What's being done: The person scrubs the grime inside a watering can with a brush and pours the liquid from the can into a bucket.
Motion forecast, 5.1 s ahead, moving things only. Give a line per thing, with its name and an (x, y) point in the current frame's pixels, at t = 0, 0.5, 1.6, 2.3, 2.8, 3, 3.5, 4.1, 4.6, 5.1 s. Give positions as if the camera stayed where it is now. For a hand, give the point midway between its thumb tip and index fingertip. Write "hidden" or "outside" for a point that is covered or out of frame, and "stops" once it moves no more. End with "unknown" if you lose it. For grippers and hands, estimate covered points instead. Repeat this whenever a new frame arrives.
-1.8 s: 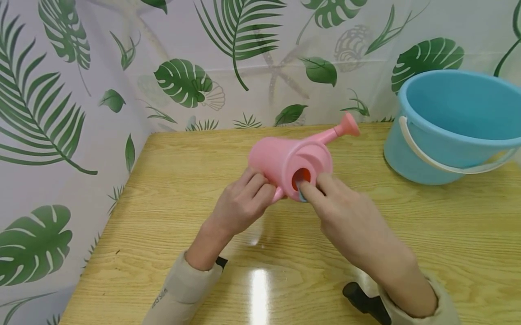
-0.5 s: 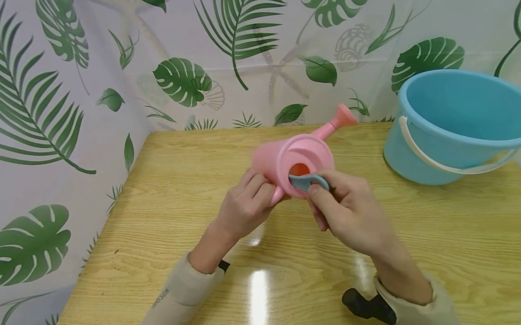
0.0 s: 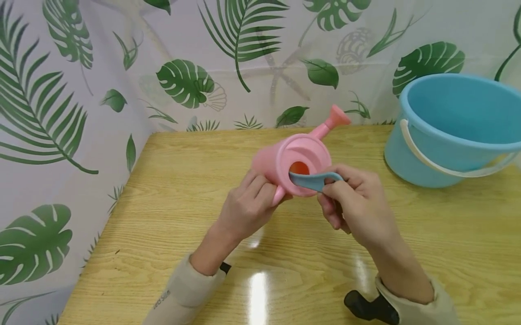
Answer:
pink watering can: (291, 163) (293, 167) (306, 179) (301, 176) (304, 178) (302, 174) (293, 168) (290, 170) (297, 176) (294, 175)
blue scrub brush: (308, 181) (312, 176) (331, 197) (316, 187) (319, 193) (324, 181) (317, 189) (311, 190) (318, 187) (325, 193)
left hand: (288, 193) (294, 195) (298, 203) (295, 200) (296, 202) (296, 199) (287, 194) (289, 194) (293, 199) (290, 199)
right hand: (328, 185) (329, 182) (349, 198) (321, 192) (330, 194) (337, 182) (319, 186) (314, 188) (334, 187) (337, 193)

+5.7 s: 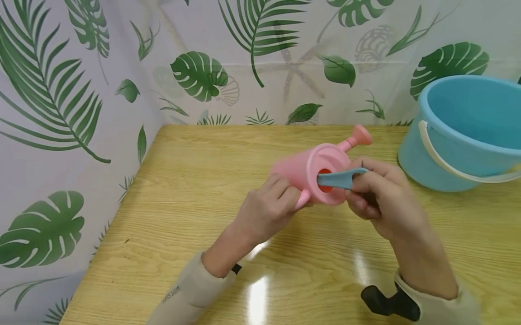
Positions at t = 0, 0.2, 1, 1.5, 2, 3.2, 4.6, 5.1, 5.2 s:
pink watering can: (311, 174) (306, 169) (314, 175) (303, 166) (310, 172) (308, 169) (305, 164) stops
blue scrub brush: (332, 180) (328, 176) (333, 182) (324, 181) (327, 188) (327, 180) (331, 172) (343, 166) (338, 168)
right hand: (350, 184) (344, 181) (345, 186) (336, 183) (327, 188) (340, 182) (353, 182) (363, 179) (362, 179)

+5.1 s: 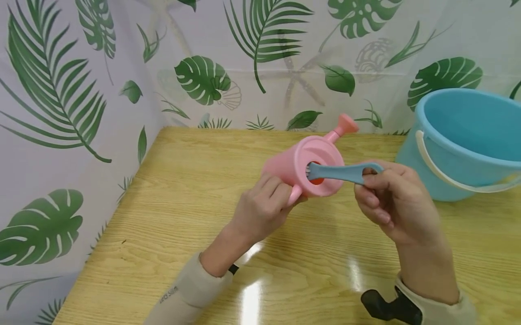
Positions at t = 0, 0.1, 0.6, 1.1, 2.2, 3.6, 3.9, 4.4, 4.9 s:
pink watering can: (304, 167) (304, 167) (304, 167) (306, 169) (307, 173) (302, 177) stops
blue scrub brush: (342, 172) (337, 174) (328, 181) (332, 184) (327, 183) (320, 191) (321, 193) (320, 189) (329, 188)
right hand: (362, 185) (360, 185) (356, 189) (356, 192) (332, 183) (334, 187) (334, 189) (332, 187) (341, 180)

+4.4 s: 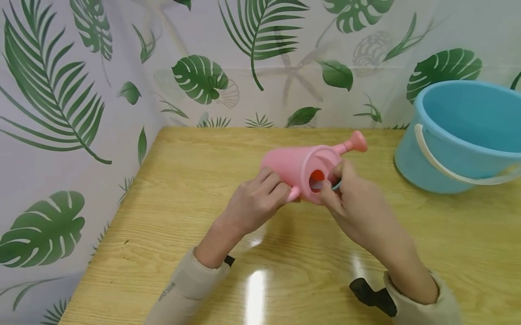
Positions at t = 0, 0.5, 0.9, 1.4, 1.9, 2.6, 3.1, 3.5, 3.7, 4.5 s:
pink watering can: (301, 172) (304, 174) (308, 178) (310, 181) (311, 179) (314, 180) (309, 176) (306, 172) (307, 173) (310, 184)
blue scrub brush: (319, 185) (329, 184) (328, 181) (328, 179) (326, 175) (325, 175) (323, 172) (321, 169) stops
left hand: (294, 193) (302, 197) (305, 200) (305, 203) (306, 203) (308, 203) (304, 199) (301, 197) (303, 197) (301, 203)
right hand: (331, 182) (340, 175) (337, 175) (336, 179) (333, 178) (335, 175) (331, 172) stops

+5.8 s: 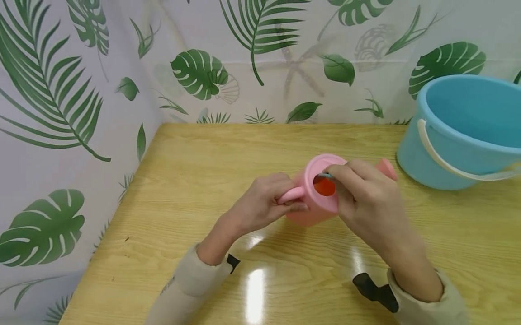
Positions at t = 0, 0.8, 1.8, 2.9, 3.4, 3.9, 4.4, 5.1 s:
pink watering can: (317, 189) (320, 182) (311, 165) (298, 146) (297, 146) (299, 146) stops
blue scrub brush: (322, 176) (332, 171) (322, 157) (317, 137) (316, 138) (316, 140) (317, 141) (322, 142)
left hand: (307, 202) (307, 202) (305, 191) (296, 173) (296, 172) (298, 173) stops
right hand: (339, 175) (346, 171) (335, 157) (322, 144) (323, 141) (323, 143) (322, 145) (327, 148)

